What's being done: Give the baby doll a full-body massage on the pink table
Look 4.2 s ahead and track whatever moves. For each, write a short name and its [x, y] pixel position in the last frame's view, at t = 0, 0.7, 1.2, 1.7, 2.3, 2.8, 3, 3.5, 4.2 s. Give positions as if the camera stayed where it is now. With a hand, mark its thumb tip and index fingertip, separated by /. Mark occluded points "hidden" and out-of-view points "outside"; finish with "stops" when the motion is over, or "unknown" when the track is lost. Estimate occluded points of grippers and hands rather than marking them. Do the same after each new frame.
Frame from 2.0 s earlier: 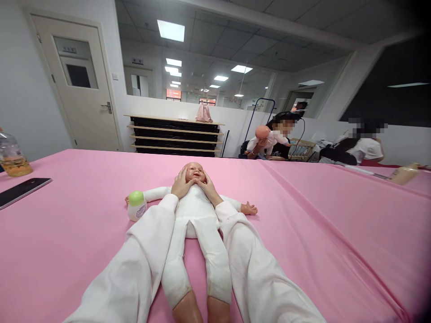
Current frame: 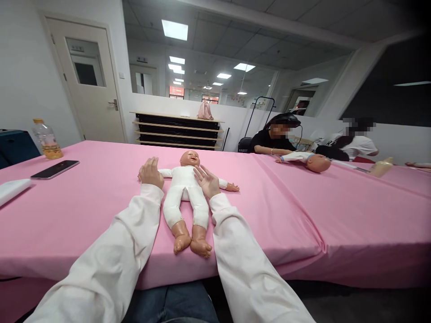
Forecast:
small lotion bottle with green cap: [148, 179] [148, 178] [176, 170] [176, 169] [192, 183] [189, 180] [188, 179] [192, 181] [188, 182]
left hand: [159, 173]/[157, 159] [153, 181]/[137, 174] [175, 176]/[172, 167] [182, 177]/[175, 164] [184, 183]/[189, 175] [183, 181]/[187, 174] [182, 181]/[187, 173] [184, 183]/[190, 175] [183, 180]/[189, 178]
right hand: [205, 170]/[200, 165] [201, 172]/[189, 172] stops

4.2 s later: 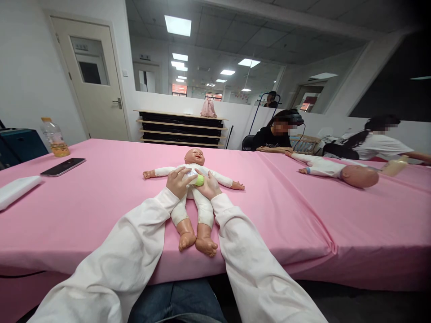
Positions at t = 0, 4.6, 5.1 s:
small lotion bottle with green cap: [193, 179] [162, 178] [162, 178]
left hand: [188, 177]/[194, 175] [197, 184]/[201, 170] [186, 177]/[185, 169]
right hand: [207, 171]/[194, 167] [196, 167]/[184, 166] [193, 178]/[194, 169]

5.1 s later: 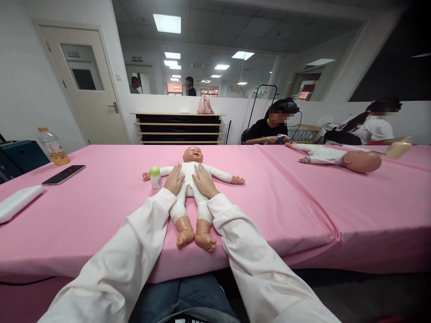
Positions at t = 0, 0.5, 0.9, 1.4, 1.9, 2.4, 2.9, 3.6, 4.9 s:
left hand: [185, 176]/[184, 167] [190, 183]/[191, 174] [194, 170]/[196, 164] [190, 170]/[191, 165] [175, 171]/[173, 164] [168, 170]/[166, 165] [197, 173]/[200, 174] [190, 173]/[192, 173] [182, 175]/[179, 173]
right hand: [192, 176]/[193, 167] [196, 174]/[193, 168] [195, 176]/[191, 169] [198, 171]/[198, 166] [210, 173]/[213, 166] [219, 175]/[221, 170] [204, 174]/[201, 168] [202, 173]/[198, 170] [180, 172]/[178, 175]

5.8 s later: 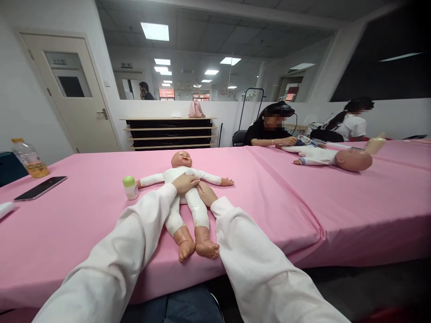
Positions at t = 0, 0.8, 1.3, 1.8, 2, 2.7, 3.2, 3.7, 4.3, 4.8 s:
left hand: [197, 181]/[200, 182] [170, 184]/[174, 178] [187, 186]/[191, 178] [173, 180]/[176, 175] [178, 188]/[184, 182] [174, 181]/[175, 176] [176, 171]/[177, 168] [149, 183]/[148, 176] [171, 190]/[172, 181] [165, 183]/[166, 177]
right hand: [196, 185]/[191, 180] [180, 183]/[173, 182] [185, 173]/[180, 170] [180, 180]/[174, 177] [178, 172]/[174, 168] [174, 175]/[170, 173] [195, 173]/[192, 169] [214, 177]/[212, 176] [177, 189]/[177, 178] [172, 207]/[161, 200]

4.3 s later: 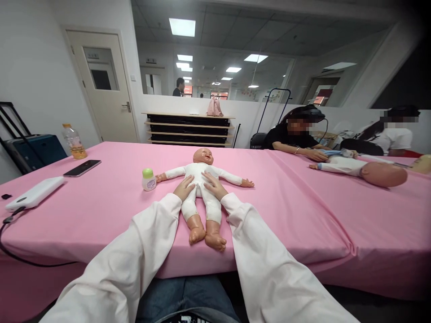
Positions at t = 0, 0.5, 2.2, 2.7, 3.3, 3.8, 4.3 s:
left hand: [194, 185]/[195, 177] [188, 178]/[188, 172] [189, 181]/[192, 181] [184, 165]/[187, 166] [185, 158]/[177, 150] [187, 160]/[183, 155] [186, 165]/[173, 154]
right hand: [201, 184]/[200, 174] [196, 200]/[186, 193] [216, 178]/[213, 174] unknown

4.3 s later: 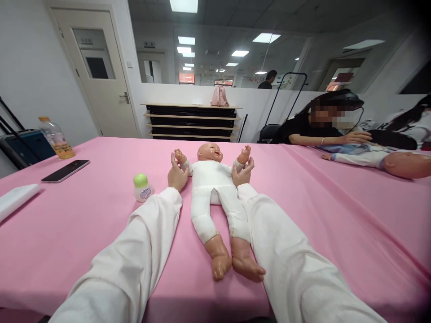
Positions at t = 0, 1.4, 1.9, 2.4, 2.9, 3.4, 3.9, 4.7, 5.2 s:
left hand: [188, 167]/[173, 153] [188, 160]/[186, 155] [188, 165]/[176, 151] [185, 180]/[186, 175] [191, 165]/[182, 153] [191, 159]/[193, 156] [190, 160]/[182, 151] [189, 182]/[193, 177] [194, 165]/[191, 160]
right hand: [235, 166]/[250, 157] [232, 162]/[233, 159] [235, 167]/[253, 156] [234, 182]/[235, 173] [235, 164]/[244, 153] [228, 162]/[225, 157] [233, 163]/[246, 152] unknown

